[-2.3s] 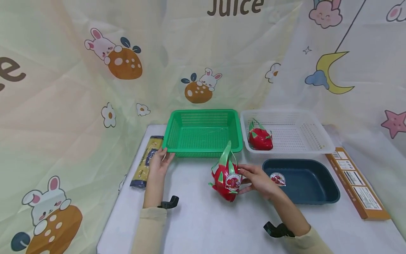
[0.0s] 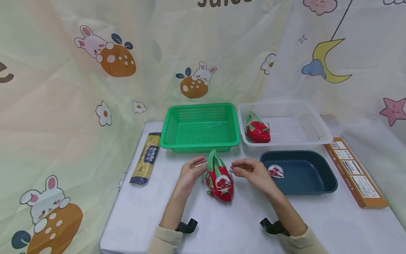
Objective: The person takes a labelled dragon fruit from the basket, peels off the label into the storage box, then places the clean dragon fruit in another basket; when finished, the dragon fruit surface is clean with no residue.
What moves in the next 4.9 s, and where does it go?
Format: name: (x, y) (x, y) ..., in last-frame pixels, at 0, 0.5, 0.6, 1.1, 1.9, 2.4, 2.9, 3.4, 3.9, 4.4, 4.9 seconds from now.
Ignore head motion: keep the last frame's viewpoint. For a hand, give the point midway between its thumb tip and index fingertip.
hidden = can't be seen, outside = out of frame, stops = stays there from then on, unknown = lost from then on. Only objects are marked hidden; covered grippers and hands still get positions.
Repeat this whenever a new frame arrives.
red dragon fruit with green leaves: (219, 183) (220, 182) (220, 182) (219, 182) (219, 181) (212, 186) (215, 185) (217, 181) stops
round red and white sticker label: (223, 183) (225, 184) (225, 184) (223, 184) (223, 184) (231, 178) (242, 171) (261, 162) (277, 154) (288, 163) (290, 166)
left hand: (206, 162) (213, 162) (214, 162) (214, 162) (212, 163) (208, 163) (210, 160) stops
right hand: (235, 169) (232, 176) (232, 176) (230, 179) (229, 178) (237, 172) (249, 167) (270, 158) (283, 151) (293, 158) (295, 162)

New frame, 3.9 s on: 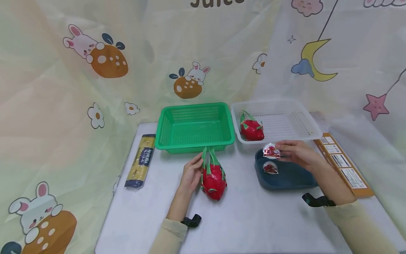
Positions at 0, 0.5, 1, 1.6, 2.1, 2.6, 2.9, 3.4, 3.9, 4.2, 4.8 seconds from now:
round red and white sticker label: (271, 151) (282, 159) (284, 162) (286, 167) (288, 169) (291, 167) stops
right hand: (277, 147) (287, 155) (288, 158) (291, 163) (295, 161) (299, 159) (300, 157) (293, 152) (271, 150) (256, 154) (229, 166)

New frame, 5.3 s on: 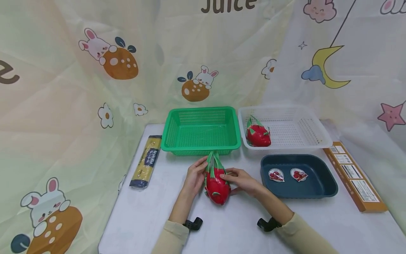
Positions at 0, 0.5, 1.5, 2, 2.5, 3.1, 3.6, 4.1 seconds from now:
red dragon fruit with green leaves: (217, 184) (220, 186) (255, 161) (280, 136) (291, 125) (288, 125) (286, 130) (283, 133)
left hand: (209, 160) (209, 160) (228, 156) (242, 154) (249, 149) stops
right hand: (224, 175) (227, 176) (267, 152) (291, 128) (301, 117) (294, 118) (292, 124) (288, 128)

